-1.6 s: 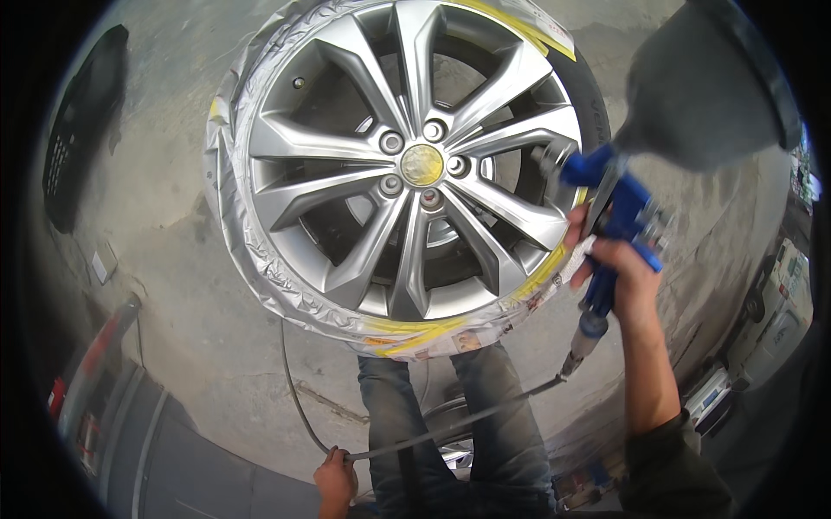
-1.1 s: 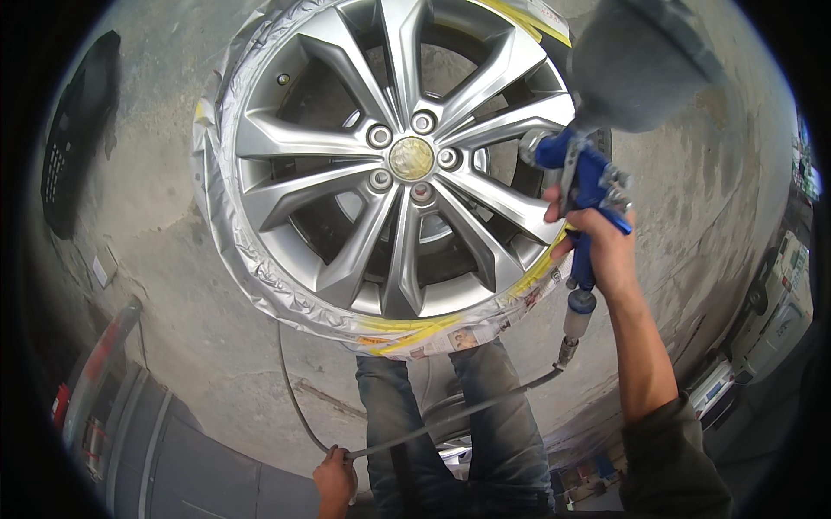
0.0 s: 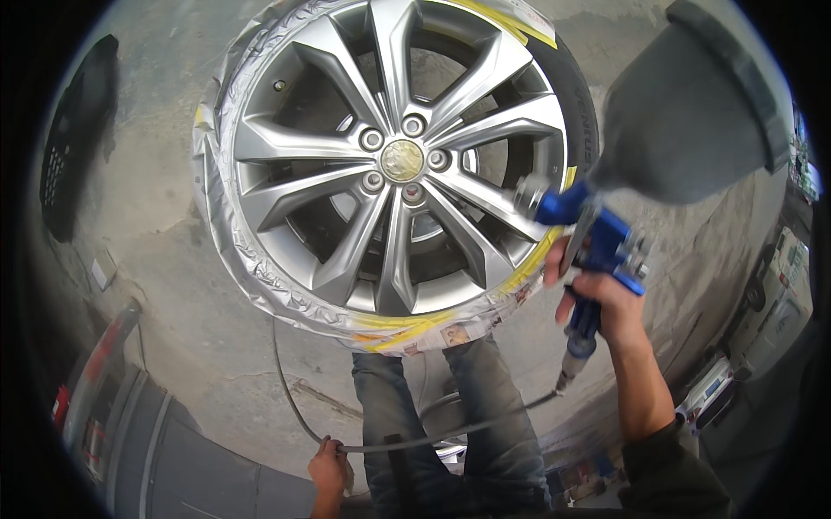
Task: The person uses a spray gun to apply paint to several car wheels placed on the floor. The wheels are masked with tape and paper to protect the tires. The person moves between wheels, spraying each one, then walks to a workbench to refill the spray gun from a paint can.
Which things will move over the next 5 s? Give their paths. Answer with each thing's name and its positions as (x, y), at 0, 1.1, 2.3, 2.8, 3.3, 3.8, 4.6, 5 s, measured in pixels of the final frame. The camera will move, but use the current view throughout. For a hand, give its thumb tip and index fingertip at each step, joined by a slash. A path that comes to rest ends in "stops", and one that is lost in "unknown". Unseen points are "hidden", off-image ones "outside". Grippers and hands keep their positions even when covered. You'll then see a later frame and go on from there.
blue spray gun with gray cup: (602, 223) (631, 374) (597, 337) (589, 338) (592, 315) (549, 336) (428, 250) (481, 305)
gray air hose: (415, 442) (440, 461) (414, 465) (413, 467) (410, 462) (404, 466) (366, 458) (368, 466)
right hand: (583, 277)/(555, 236) (601, 406)/(602, 360) (572, 394)/(564, 344) (565, 392)/(553, 347) (567, 371)/(557, 323) (532, 396)/(519, 344) (425, 350)/(401, 287) (466, 386)/(454, 324)

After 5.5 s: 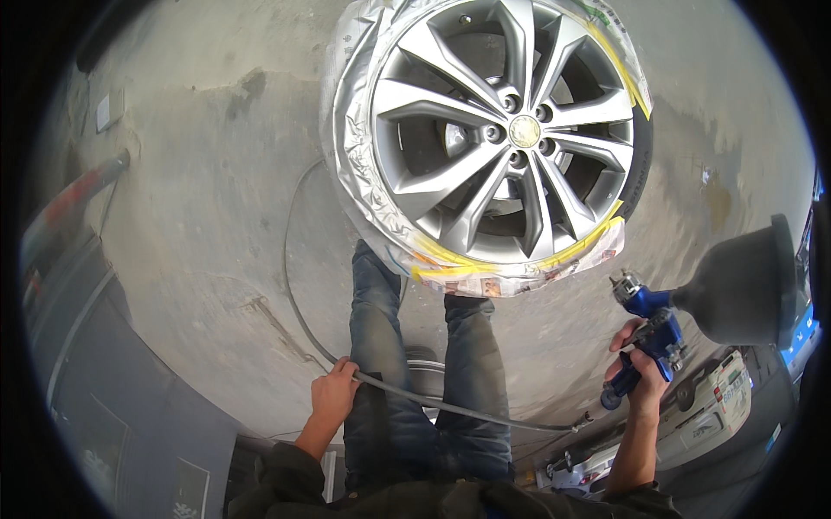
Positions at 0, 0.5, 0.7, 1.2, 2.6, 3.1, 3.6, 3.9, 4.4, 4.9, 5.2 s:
blue spray gun with gray cup: (662, 319) (693, 314) (684, 312) (695, 285) (699, 94) (716, 139) (690, 103) (676, 117) (701, 85) (668, 45) (638, 9)
gray air hose: (435, 404) (489, 411) (482, 415) (444, 398) (579, 322) (570, 332) (574, 309) (570, 326) (558, 304) (528, 311) (520, 327)
left hand: (359, 384)/(354, 373) (395, 389)/(389, 379) (380, 388)/(375, 378) (332, 366)/(328, 356) (419, 388)/(412, 386) (413, 392)/(406, 389) (441, 385)/(431, 378) (442, 385)/(430, 378) (437, 383)/(425, 377) (420, 386)/(409, 380) (418, 386)/(408, 380)
right hand: (634, 360)/(629, 328) (670, 351)/(666, 319) (664, 346)/(659, 315) (671, 315)/(665, 285) (693, 107)/(680, 101) (709, 157)/(697, 141) (685, 126)/(675, 112) (673, 148)/(661, 132) (691, 107)/(677, 92) (654, 63)/(641, 56) (634, 36)/(618, 28)

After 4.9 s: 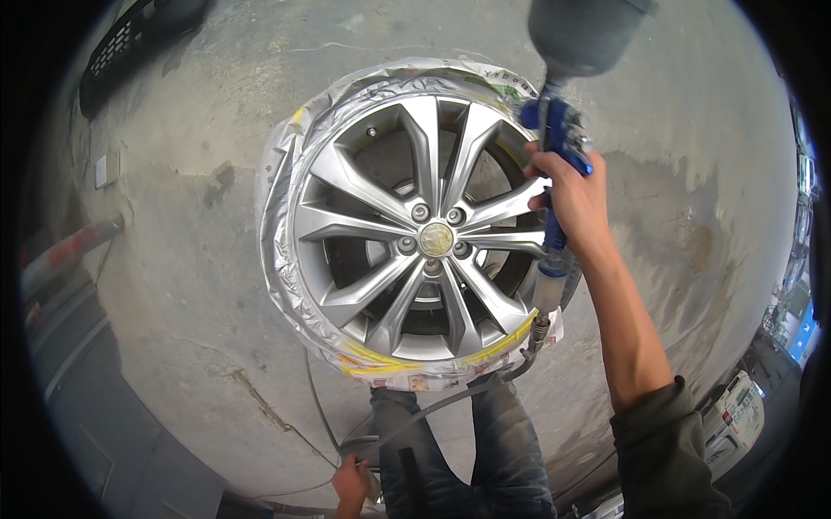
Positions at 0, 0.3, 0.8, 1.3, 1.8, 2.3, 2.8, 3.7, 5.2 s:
blue spray gun with gray cup: (558, 119) (502, 92) (362, 225) (480, 176) (587, 158) (496, 245) (410, 241) (352, 334) (479, 353)
gray air hose: (428, 411) (416, 427) (404, 452) (396, 436) (387, 404) (397, 449) (368, 457) (381, 469) (395, 481)
small beige cloth: (371, 485) (367, 483) (368, 484) (359, 483) (356, 483) (356, 483) (341, 485) hidden hidden
left hand: (366, 462)/(356, 456) (363, 462)/(355, 456) (366, 465)/(359, 457) (356, 465)/(347, 457) (351, 461)/(343, 456) (349, 468)/(342, 459) (331, 470)/(324, 462) (358, 467)/(351, 457) (340, 466)/(335, 456)
right hand: (537, 152)/(526, 145) (495, 134)/(483, 125) (378, 281)/(362, 258) (465, 234)/(456, 215) (551, 195)/(554, 174) (479, 297)/(463, 272) (404, 297)/(395, 268) (368, 370)/(350, 348) (473, 402)/(460, 367)

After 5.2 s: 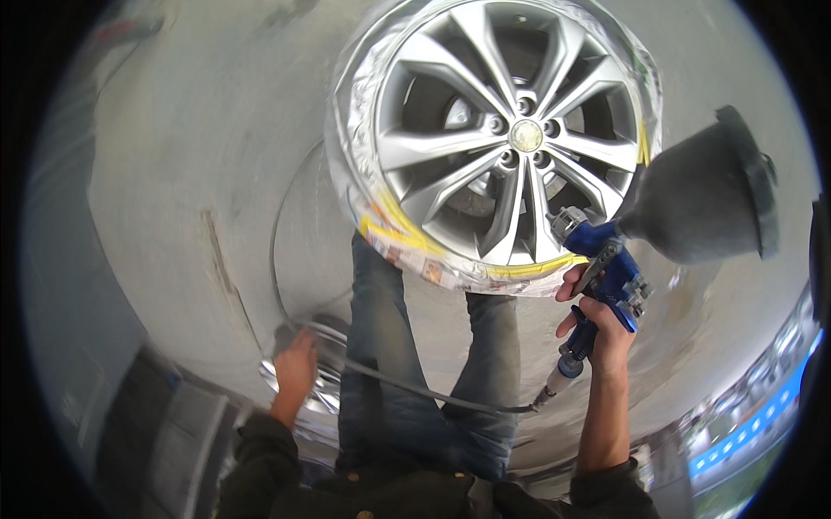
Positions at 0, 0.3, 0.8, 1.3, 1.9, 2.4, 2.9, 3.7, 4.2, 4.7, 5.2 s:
blue spray gun with gray cup: (614, 256) (679, 269) (607, 265) (702, 359) (714, 344) (780, 295) (785, 324) (741, 386) outside (329, 483) (300, 453)
gray air hose: (409, 388) (441, 377) (450, 401) (443, 405) (483, 443) (539, 466) (531, 466) (474, 448) (427, 501) (379, 496) (383, 503)
small beige cloth: hidden (369, 374) (394, 405) (387, 413) (389, 441) (463, 469) (497, 460) (499, 446) (454, 506) (422, 496) hidden
left hand: (314, 354)/(314, 340) (361, 356)/(356, 343) (386, 390)/(380, 377) (377, 396)/(370, 389) (379, 424)/(368, 416) (455, 454)/(444, 450) (477, 452)/(469, 448) (475, 445)/(474, 440) (435, 515)/(429, 504) (399, 486)/(398, 478) (406, 459)/(400, 447)
right hand: (589, 303)/(581, 267) (646, 300)/(647, 270) (588, 308)/(580, 275) (670, 360)/(676, 341) (695, 358)/(692, 342) (761, 318)/(761, 297) (761, 345)/(760, 322) (702, 401)/(717, 358) outside (347, 496)/(345, 485) (316, 461)/(314, 450)

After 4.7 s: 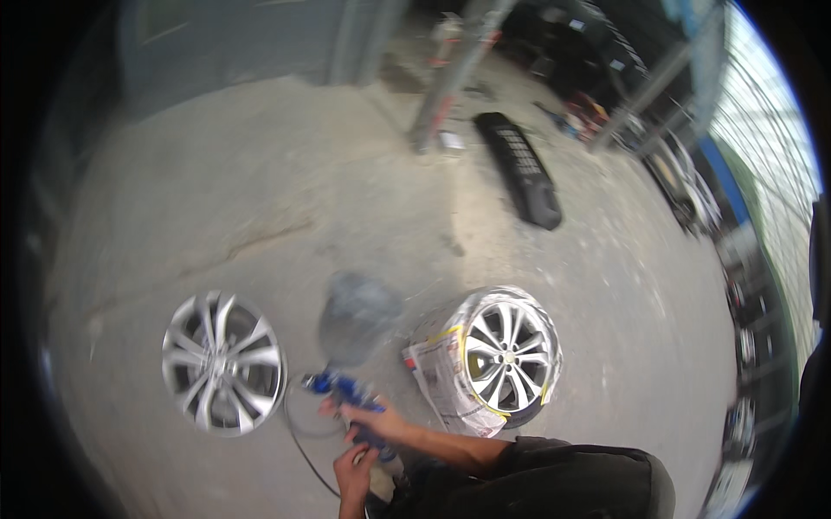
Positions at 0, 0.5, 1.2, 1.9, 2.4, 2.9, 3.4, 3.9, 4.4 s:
blue spray gun with gray cup: (347, 387) (350, 341) (316, 356) (316, 374) (296, 387) (292, 374) (245, 356) (236, 315) (286, 303)
gray air hose: (308, 461) (359, 459) (310, 477) (331, 478) (331, 479) (329, 479) (303, 467) (295, 457) (307, 454)
small beige cloth: (380, 484) hidden hidden (312, 497) (318, 494) (322, 492) (313, 491) stops
left hand: (376, 456)/(371, 451) (347, 453)/(343, 441) (321, 491)/(320, 483) (335, 482)/(334, 479) (337, 477)/(337, 478) (337, 476)/(337, 477) (327, 472)/(328, 474) stops
right hand: (343, 417)/(333, 409) (338, 362)/(334, 356) (310, 377)/(310, 372) (311, 397)/(309, 392) (295, 411)/(292, 404) (293, 400)/(289, 393) (244, 379)/(248, 371) (235, 338)/(240, 331) (282, 324)/(285, 319)

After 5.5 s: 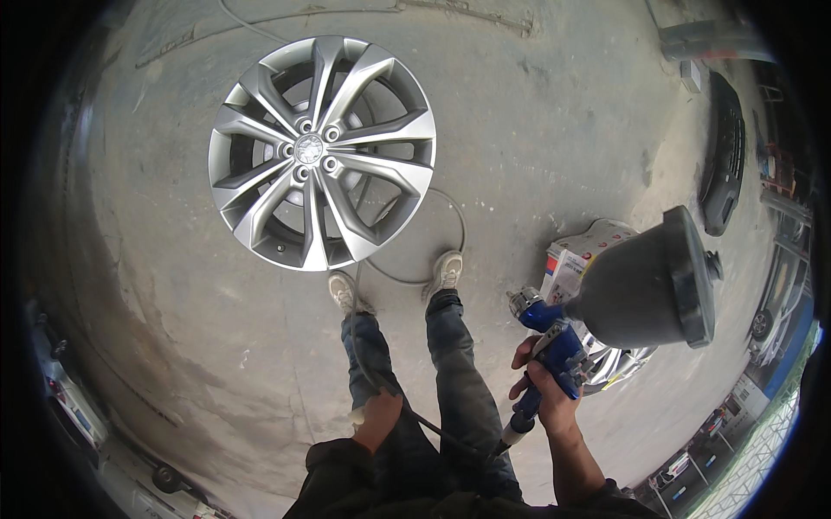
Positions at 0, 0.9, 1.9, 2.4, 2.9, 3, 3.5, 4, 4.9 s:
blue spray gun with gray cup: (562, 336) (622, 335) (526, 332) (535, 346) (504, 359) (508, 366) (566, 353) (571, 360) (633, 321)
gray air hose: (436, 429) (451, 418) (440, 424) (468, 440) (461, 446) (460, 452) (444, 462) (444, 446) (444, 433)
small beige cloth: (357, 416) (363, 410) (373, 413) (408, 413) (411, 421) (403, 427) (372, 428) (372, 424) (367, 421)
left hand: (394, 404)/(392, 402) (402, 397)/(400, 394) (407, 398)/(404, 395) (437, 399)/(432, 396) (440, 407)/(434, 404) (432, 411)/(428, 410) (407, 413)/(407, 409) (406, 411)/(407, 406) (406, 408)/(406, 399)
right hand: (530, 369)/(530, 345) (601, 356)/(584, 341) (498, 367)/(496, 348) (513, 384)/(512, 362) (492, 399)/(488, 372) (487, 397)/(481, 379) (529, 395)/(527, 368) (529, 396)/(531, 367) (595, 360)/(594, 328)

